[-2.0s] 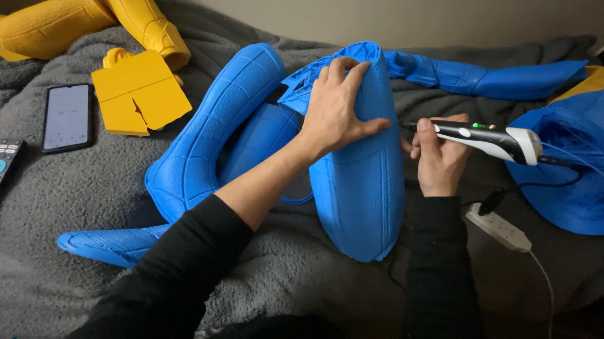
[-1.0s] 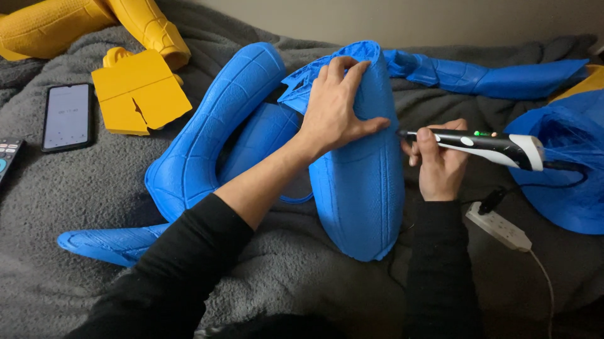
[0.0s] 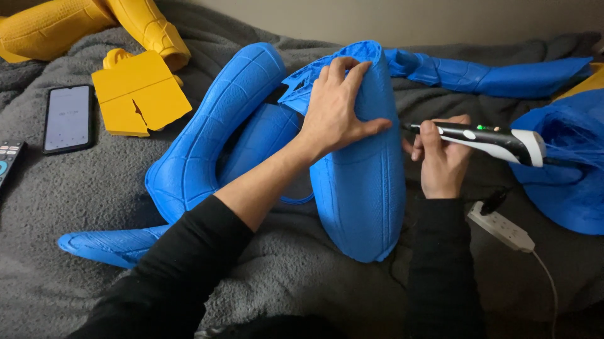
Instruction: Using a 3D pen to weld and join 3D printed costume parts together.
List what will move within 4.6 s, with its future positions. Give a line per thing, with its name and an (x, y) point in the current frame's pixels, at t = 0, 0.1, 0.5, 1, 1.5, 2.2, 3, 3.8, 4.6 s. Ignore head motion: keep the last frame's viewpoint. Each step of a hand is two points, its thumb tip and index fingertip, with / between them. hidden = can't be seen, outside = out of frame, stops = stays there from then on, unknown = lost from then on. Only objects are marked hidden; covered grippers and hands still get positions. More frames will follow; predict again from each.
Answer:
black and white 3D pen: (479, 139) (479, 143) (472, 160) (467, 167) (474, 203) (456, 158) (451, 162) (441, 169) (427, 185)
blue 3D printed hip and thigh piece: (358, 160) (358, 160) (357, 160) (359, 159) (367, 158) (350, 148) stops
left hand: (383, 123)/(367, 59) (385, 123)/(368, 58) (383, 123)/(367, 59) (386, 122)/(370, 58) (369, 145)/(385, 73) (355, 129)/(352, 61) (353, 134)/(347, 65) (353, 137)/(346, 66) (360, 135)/(356, 67)
right hand: (427, 121)/(433, 129) (426, 126)/(434, 133) (418, 141)/(432, 144) (408, 148)/(424, 150) (429, 171)/(436, 171) (410, 136)/(417, 139) (401, 140)/(410, 142) (389, 151)/(402, 150) (379, 161)/(394, 160)

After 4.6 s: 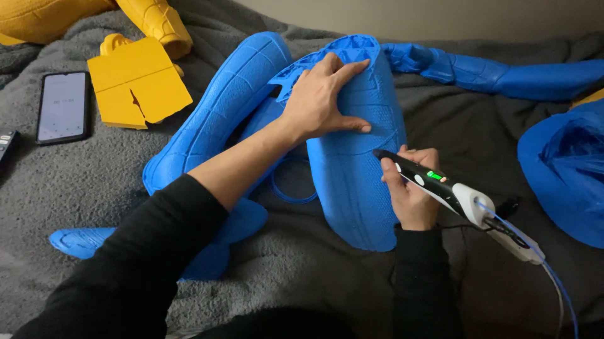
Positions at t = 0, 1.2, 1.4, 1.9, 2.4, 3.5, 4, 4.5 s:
black and white 3D pen: (434, 186) (430, 200) (437, 199) (428, 201) (424, 189) (426, 186) (434, 184) (417, 188)
left hand: (367, 131)/(366, 60) (382, 135)/(387, 62) (383, 135)/(387, 62) (384, 135)/(387, 62) (386, 127)/(390, 56) (390, 125)/(393, 59) stops
right hand: (385, 158)/(401, 158) (385, 168)/(406, 170) (392, 167)/(411, 168) (385, 168)/(406, 170) (382, 161)/(403, 161) (388, 158)/(407, 158) (397, 155)/(417, 157) (380, 161)/(401, 161)

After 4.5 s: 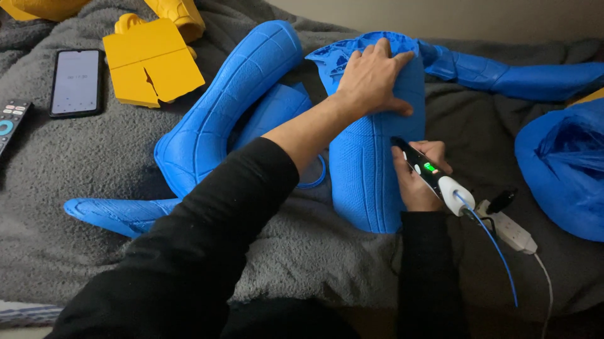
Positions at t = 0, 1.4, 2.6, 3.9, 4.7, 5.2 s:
black and white 3D pen: (429, 174) (439, 178) (459, 174) (425, 136) (423, 127) (417, 134)
blue 3D printed hip and thigh piece: (375, 135) (377, 134) (378, 133) (341, 118) stops
left hand: (406, 115)/(412, 49) (409, 116)/(416, 51) (401, 104)/(412, 52) (347, 45)/(348, 34) (346, 47)/(344, 39) (354, 78)/(345, 54)
right hand: (394, 147)/(414, 148) (404, 148)/(424, 149) (424, 146)/(436, 148) (397, 113)/(394, 118) (392, 107)/(391, 112) (389, 109)/(388, 115)

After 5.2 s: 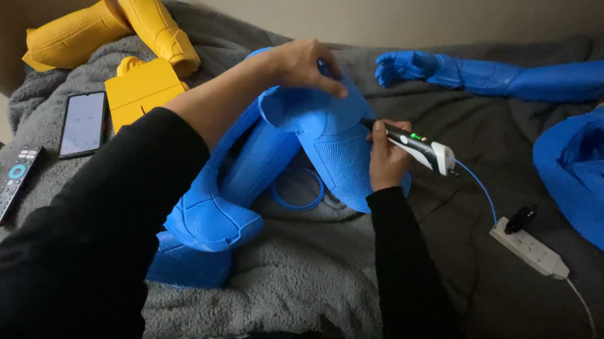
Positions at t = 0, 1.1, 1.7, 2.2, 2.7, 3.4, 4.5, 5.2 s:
black and white 3D pen: (411, 144) (407, 153) (412, 153) (413, 151) (409, 157) (409, 153) (420, 144) (408, 153)
left hand: (341, 96)/(334, 74) (324, 109)/(339, 98) (322, 112)/(337, 100) (326, 111)/(339, 101) (326, 109)/(340, 98) (332, 102)/(344, 95) (343, 89)/(349, 88) (346, 87)/(353, 87)
right hand: (379, 122)/(380, 128) (370, 135)/(373, 139) (375, 134)/(375, 138) (376, 132)/(378, 135) (371, 137)/(374, 140) (371, 135)/(377, 136) (380, 123)/(384, 128) (366, 133)/(376, 132)

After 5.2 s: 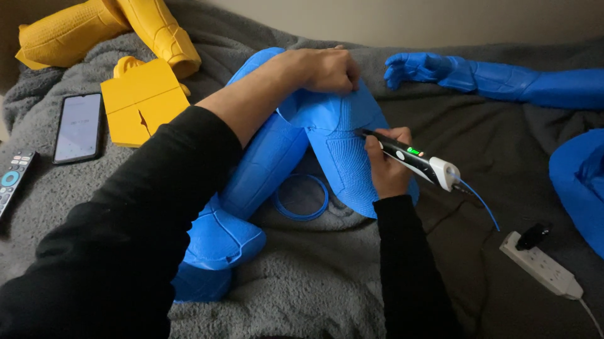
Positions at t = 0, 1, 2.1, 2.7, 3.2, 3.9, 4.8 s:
black and white 3D pen: (412, 158) (398, 170) (413, 161) (406, 166) (384, 172) (393, 172) (387, 173)
right hand: (368, 137)/(379, 136) (358, 144)/(373, 142) (377, 134)/(386, 136) (367, 139)/(377, 140) (345, 148)/(364, 147) (357, 144)/(371, 144) (352, 143)/(369, 145)

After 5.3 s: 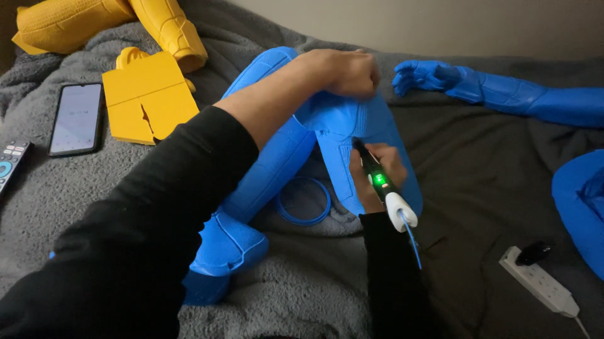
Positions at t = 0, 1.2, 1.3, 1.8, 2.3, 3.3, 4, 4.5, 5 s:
black and white 3D pen: (380, 184) (377, 186) (372, 185) (357, 182) (348, 185) (353, 201) (342, 194) (350, 200) (343, 196)
left hand: (368, 92)/(370, 92) (373, 95)/(368, 95) (376, 95)/(375, 94) (379, 96)/(374, 97) (381, 98)/(375, 99) (373, 100)/(371, 98) stops
right hand: (352, 151)/(369, 154) (348, 156)/(364, 155) (345, 157)/(363, 154) (334, 155)/(350, 151) (328, 155)/(342, 153) (339, 164)/(354, 165) (326, 162)/(340, 157) (338, 162)/(351, 161) (329, 163)/(342, 159)

